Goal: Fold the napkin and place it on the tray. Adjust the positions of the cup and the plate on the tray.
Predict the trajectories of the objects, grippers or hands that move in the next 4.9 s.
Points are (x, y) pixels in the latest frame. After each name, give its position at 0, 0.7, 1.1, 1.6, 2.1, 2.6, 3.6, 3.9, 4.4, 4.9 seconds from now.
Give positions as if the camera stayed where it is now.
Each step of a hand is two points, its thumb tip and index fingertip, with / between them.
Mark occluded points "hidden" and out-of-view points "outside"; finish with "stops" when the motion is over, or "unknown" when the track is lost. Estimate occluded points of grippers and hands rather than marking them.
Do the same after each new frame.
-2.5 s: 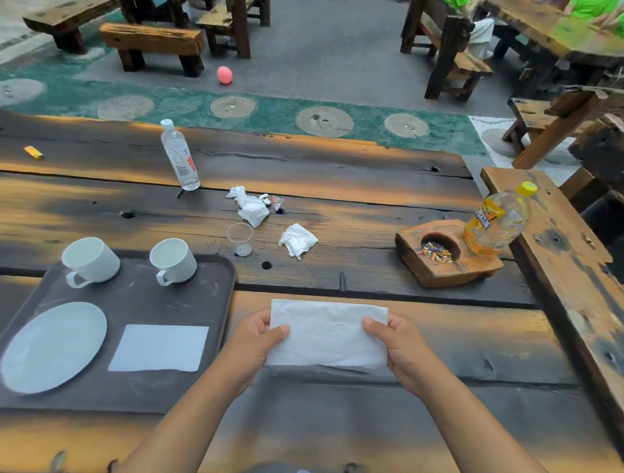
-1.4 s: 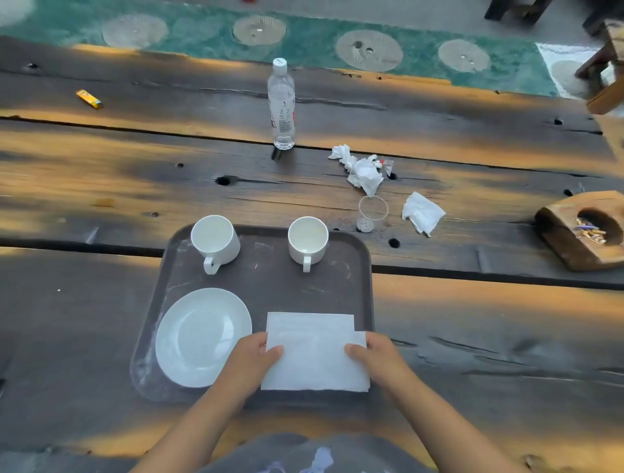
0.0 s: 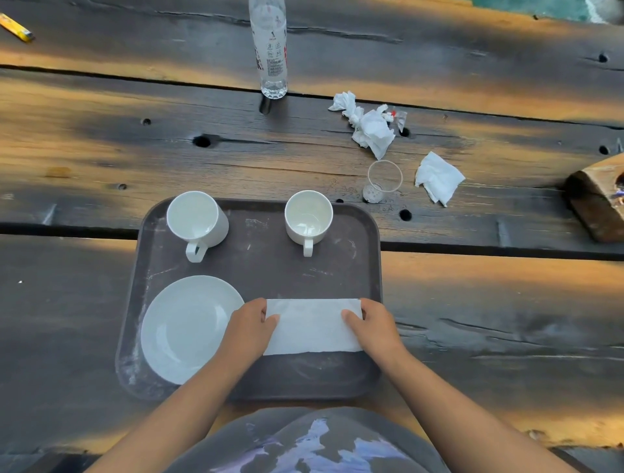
left hand: (271, 311)/(263, 319) (257, 320)/(262, 325) (255, 332)/(259, 330) (292, 359)/(286, 348) (298, 371)/(287, 363) (218, 325)/(215, 307) (187, 264)/(165, 208) (202, 264)/(173, 198) (201, 264)/(185, 205) (201, 268)/(184, 208)
right hand: (345, 307)/(344, 307) (365, 315)/(361, 322) (380, 324)/(371, 328) (370, 353)/(377, 359) (362, 354)/(362, 345) (272, 322)/(278, 304) (189, 243)/(225, 202) (186, 247)/(212, 201) (192, 248)/(205, 204) (194, 255)/(208, 210)

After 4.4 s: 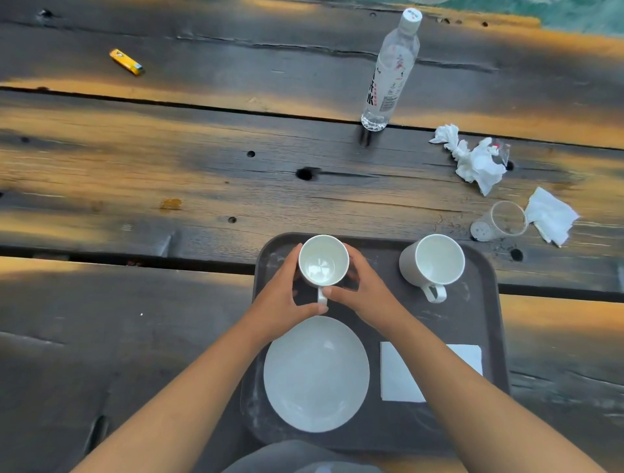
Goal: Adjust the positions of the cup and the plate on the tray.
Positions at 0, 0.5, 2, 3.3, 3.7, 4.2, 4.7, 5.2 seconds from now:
left hand: (327, 308)/(308, 245) (329, 312)/(308, 248) (305, 321)/(287, 278) (440, 312)/(411, 260) (452, 304)/(412, 240) (448, 301)/(426, 243) (455, 306)/(434, 248) (453, 313)/(427, 253)
right hand: (320, 291)/(330, 246) (320, 298)/(332, 252) (346, 321)/(358, 278) (459, 292)/(465, 256) (442, 286)/(451, 242) (434, 285)/(439, 243) (442, 291)/(446, 249) (440, 298)/(443, 254)

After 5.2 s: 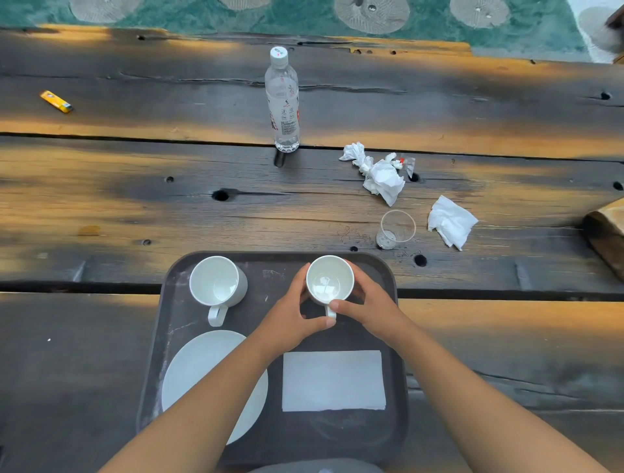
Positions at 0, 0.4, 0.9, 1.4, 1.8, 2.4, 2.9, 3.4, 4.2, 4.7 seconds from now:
left hand: (337, 319)/(317, 263) (337, 322)/(319, 265) (337, 322)/(318, 265) (318, 327)/(299, 277) (299, 329)/(288, 287) (242, 369)/(236, 337) (186, 377)/(183, 352) (181, 371)/(174, 355) (178, 374)/(176, 372) (180, 375)/(176, 373)
right hand: (328, 305)/(334, 263) (328, 306)/(334, 265) (329, 307)/(336, 263) (338, 310)/(354, 274) (356, 330)/(367, 291) (302, 373)/(311, 341) (256, 378)/(268, 348) (260, 375)/(272, 360) (270, 376)/(269, 382) (269, 374)/(269, 384)

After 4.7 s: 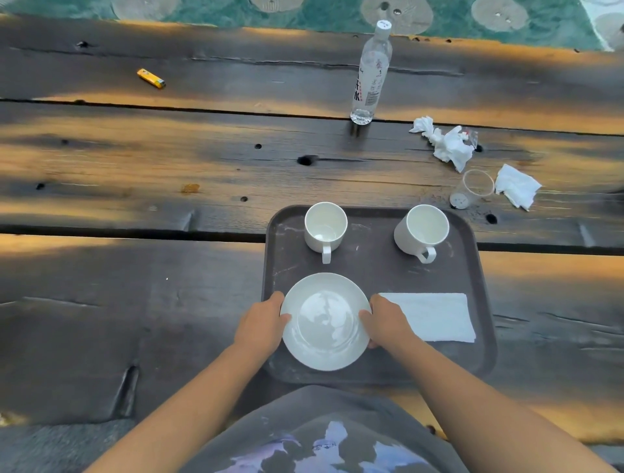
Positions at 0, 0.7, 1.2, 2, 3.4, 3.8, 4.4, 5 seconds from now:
left hand: (284, 312)/(281, 310) (286, 314)/(282, 307) (288, 314)/(283, 306) (281, 317)/(277, 306) (415, 315)/(400, 305) (423, 332)/(408, 310) (416, 350)/(413, 318) (411, 358)/(410, 321)
right hand: (368, 311)/(371, 317) (365, 312)/(370, 318) (364, 312)/(368, 317) (360, 315)/(368, 314) (453, 326)/(440, 306) (446, 332)/(439, 301) (437, 336)/(434, 306) (432, 343)/(432, 308)

